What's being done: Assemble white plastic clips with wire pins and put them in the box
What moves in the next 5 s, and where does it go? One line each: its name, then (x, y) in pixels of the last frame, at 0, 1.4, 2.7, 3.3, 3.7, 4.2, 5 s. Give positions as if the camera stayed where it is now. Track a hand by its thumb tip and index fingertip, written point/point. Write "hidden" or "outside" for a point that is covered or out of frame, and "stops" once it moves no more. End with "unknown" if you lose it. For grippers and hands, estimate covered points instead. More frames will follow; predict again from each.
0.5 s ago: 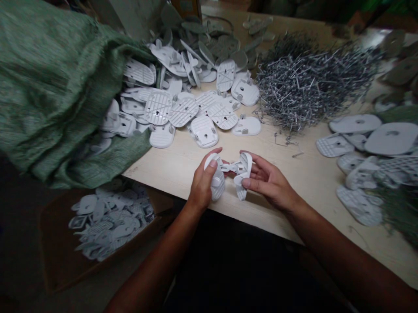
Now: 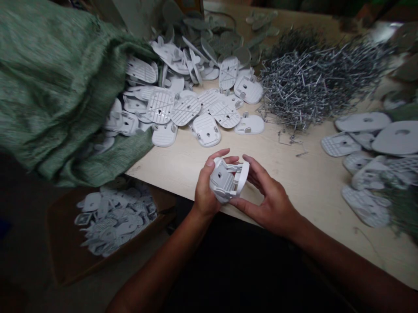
white plastic clip half: (221, 181) (216, 179) (233, 167) stops
white plastic clip half: (241, 180) (234, 178) (233, 155) stops
bent wire pin: (302, 154) (302, 154) (314, 153) (287, 163) (243, 188) (230, 185) (229, 182)
left hand: (211, 159)/(227, 151) (217, 168)/(222, 156) (199, 145)/(200, 137) (217, 170)/(213, 160) (238, 190)/(239, 194) (226, 184)/(225, 190) (224, 179)/(222, 180)
right hand: (232, 204)/(245, 156) (228, 204)/(233, 156) (312, 157)/(309, 143) (294, 166)/(289, 169) (255, 180)/(249, 183) (236, 185)/(235, 182) (232, 179)/(235, 179)

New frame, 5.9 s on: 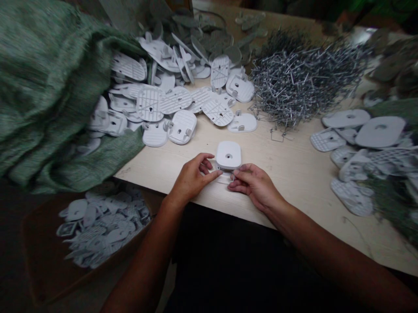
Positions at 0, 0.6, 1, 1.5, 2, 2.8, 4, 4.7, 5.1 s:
white plastic clip half: (229, 166) (231, 167) (232, 169) (232, 168) (216, 191) hidden hidden hidden hidden
white plastic clip half: (229, 155) (232, 154) (233, 156) (232, 155) (216, 173) hidden hidden hidden hidden
bent wire pin: (225, 178) (228, 173) (231, 172) hidden hidden hidden hidden hidden hidden
white plastic clip half: (182, 127) (182, 127) (182, 127) (182, 127) (182, 127) (182, 127) (184, 128) (184, 135) (218, 181)
left hand: (221, 173)/(215, 158) (220, 170)/(228, 159) (219, 167)/(228, 159) (224, 165)/(228, 158) (211, 186)/(208, 173) (145, 234)/(140, 228) (185, 140)/(179, 119) (172, 144)/(169, 125) (215, 174)/(213, 148)
right hand: (233, 172)/(240, 170) (236, 171)/(243, 166) (242, 171)/(244, 156) (242, 165)/(241, 156) (235, 173)/(240, 155) (235, 171)/(239, 159) (238, 165)/(236, 160) (237, 163)/(236, 159) (225, 183)/(222, 182)

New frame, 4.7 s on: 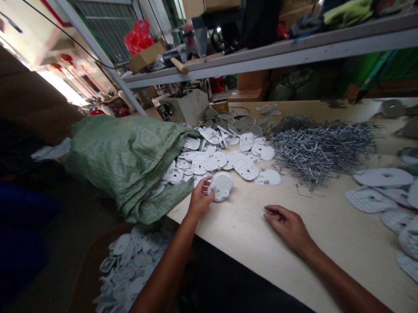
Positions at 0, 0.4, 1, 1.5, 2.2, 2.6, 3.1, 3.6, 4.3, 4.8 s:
white plastic clip half: (221, 186) (249, 229) (249, 220) (245, 222) (245, 224) (245, 225) (244, 226) (236, 229) (236, 227) (240, 231)
white plastic clip half: (417, 233) (417, 233) (417, 233) (407, 223) (325, 228) (295, 220) (279, 220) (273, 221) (259, 225) (254, 229)
left hand: (212, 193)/(212, 178) (246, 221)/(244, 199) (241, 205)/(251, 200) (238, 207)/(249, 202) (239, 209)/(252, 205) (237, 208)/(251, 204) (236, 208)/(249, 201) (226, 211)/(239, 203) (229, 211)/(238, 202) (233, 211)/(243, 205)
right hand: (266, 214)/(265, 209) (255, 231)/(252, 232) (261, 233)/(262, 232) (380, 220)/outside (338, 233)/(315, 216) (293, 205)/(276, 195) (282, 232)/(270, 200) (278, 238)/(267, 202) (260, 240)/(255, 207) (253, 257)/(253, 209)

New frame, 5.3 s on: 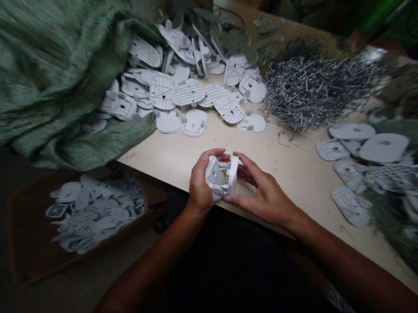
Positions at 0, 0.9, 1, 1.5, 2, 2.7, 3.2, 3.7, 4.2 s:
white plastic clip half: (214, 177) (215, 180) (215, 176) (205, 163) (229, 165) stops
white plastic clip half: (233, 176) (232, 178) (231, 175) (208, 151) (230, 153) stops
left hand: (206, 155)/(222, 152) (214, 164)/(222, 159) (211, 161)/(220, 155) (201, 157)/(193, 136) (213, 166)/(213, 145) (195, 154)/(195, 150) (196, 156)/(201, 153) (194, 159)/(201, 156) (195, 161)/(202, 159)
right hand: (226, 202)/(234, 152) (224, 210)/(226, 157) (223, 205)/(227, 153) (257, 151)/(259, 130) (303, 130)/(300, 132) (327, 96)/(321, 105) (317, 94)/(317, 100) unknown

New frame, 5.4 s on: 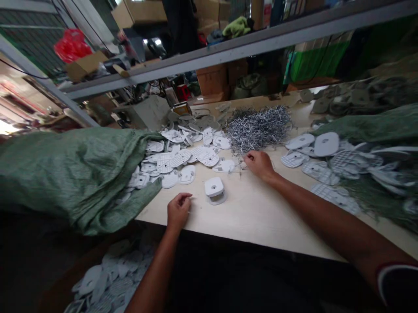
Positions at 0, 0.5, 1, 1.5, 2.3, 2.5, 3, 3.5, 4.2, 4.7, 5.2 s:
bent wire pin: (242, 163) (244, 165) (251, 161) (255, 160) (243, 183) (225, 204) (217, 207) (219, 206) (218, 206) (218, 206) (218, 203)
left hand: (190, 199)/(192, 196) (190, 199)/(191, 196) (189, 200)/(191, 197) (189, 201)/(191, 197) (206, 204)/(211, 206) (217, 205)/(227, 212) (216, 209)/(218, 216) (217, 209)/(220, 214) (215, 207)/(213, 202) (216, 204)/(215, 202) (215, 201)/(210, 199)
right hand: (243, 161)/(244, 165) (249, 160)/(249, 163) (257, 157)/(257, 160) (258, 158)/(258, 159) (253, 186)/(247, 182) (238, 207)/(228, 202) (226, 202)/(224, 194) (219, 201)/(224, 204) (220, 202)/(224, 205) (219, 199)/(226, 200) (220, 195)/(228, 193)

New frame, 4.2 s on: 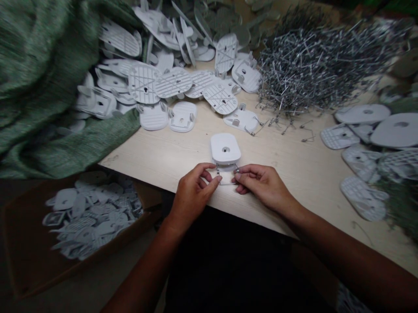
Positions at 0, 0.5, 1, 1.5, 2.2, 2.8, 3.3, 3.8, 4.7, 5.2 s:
white plastic clip half: (225, 163) (225, 163) (225, 163) (226, 162) (227, 160) (222, 171) (110, 221) hidden hidden hidden
white plastic clip half: (225, 148) (225, 148) (225, 148) (227, 145) (228, 146) (222, 156) (97, 214) hidden hidden hidden
bent wire pin: (226, 177) (226, 177) (226, 173) (228, 166) hidden hidden hidden hidden hidden hidden
white plastic clip half: (241, 120) (241, 120) (241, 120) (241, 120) (241, 120) (241, 120) (241, 120) (241, 120) (213, 130) (217, 137)
left hand: (222, 178)/(217, 168) (224, 175)/(220, 169) (224, 170)/(214, 163) (219, 164)/(224, 148) (218, 158)/(223, 148) (210, 170)/(212, 156) (93, 236)/(83, 223) (154, 235)/(150, 225) (144, 217)/(149, 200) unknown
right hand: (232, 176)/(233, 176) (234, 172)/(237, 171) (235, 165)/(243, 163) (237, 163)/(243, 155) (238, 153)/(234, 144) (232, 162)/(232, 148) (225, 160)/(231, 149) (226, 156)/(230, 150) (214, 142)/(208, 138) (205, 112)/(215, 102)

